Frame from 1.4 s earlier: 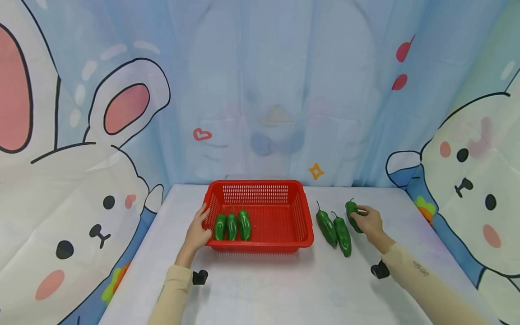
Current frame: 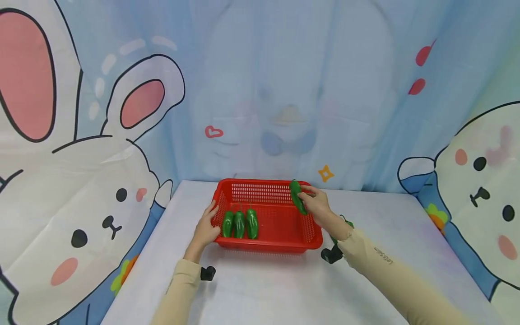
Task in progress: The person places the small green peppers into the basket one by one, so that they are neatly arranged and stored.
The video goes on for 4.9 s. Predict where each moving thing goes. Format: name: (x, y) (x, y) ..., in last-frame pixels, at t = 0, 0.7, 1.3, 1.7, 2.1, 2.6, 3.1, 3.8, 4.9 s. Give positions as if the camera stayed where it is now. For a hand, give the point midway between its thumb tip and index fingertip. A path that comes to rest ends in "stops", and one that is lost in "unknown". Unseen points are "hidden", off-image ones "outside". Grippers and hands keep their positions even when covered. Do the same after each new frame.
small green pepper: (298, 197) (276, 207) (267, 215) (264, 218) (262, 222) (263, 224) (267, 226) (262, 227) (262, 227)
right hand: (313, 189) (291, 198) (286, 205) (281, 209) (279, 213) (279, 216) (286, 214) (287, 214) (326, 187)

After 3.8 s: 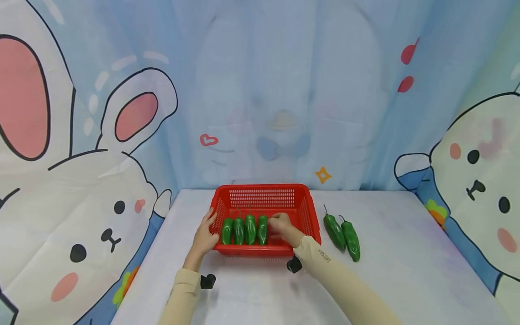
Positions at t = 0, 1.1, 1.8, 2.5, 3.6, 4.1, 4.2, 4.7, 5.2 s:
small green pepper: (351, 240) (351, 240) (351, 240) (351, 245) (346, 224) (338, 216) (336, 215) (327, 209) (303, 209)
right hand: (285, 217) (322, 189) (358, 203) (358, 227) (360, 207) (353, 199) (351, 197) (342, 192) (319, 191)

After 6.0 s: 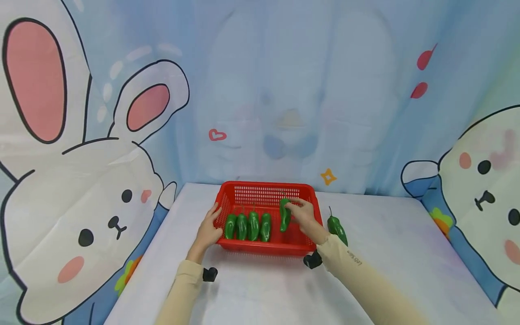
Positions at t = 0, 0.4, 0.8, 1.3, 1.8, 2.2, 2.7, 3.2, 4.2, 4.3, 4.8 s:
small green pepper: (285, 215) (282, 220) (279, 227) stops
right hand: (302, 200) (298, 206) (293, 212) (292, 213) (292, 213) (295, 209) (298, 196) (305, 186) (358, 201) (361, 203) (358, 219)

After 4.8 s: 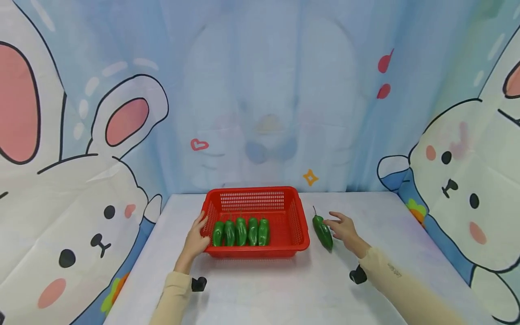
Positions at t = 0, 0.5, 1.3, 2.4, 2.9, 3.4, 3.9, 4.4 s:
small green pepper: (323, 232) (320, 231) (319, 231) (330, 202) (317, 202) (286, 207) (275, 216) (272, 225)
right hand: (340, 215) (334, 220) (336, 222) (349, 196) (335, 195) (304, 198) (294, 207) (292, 216)

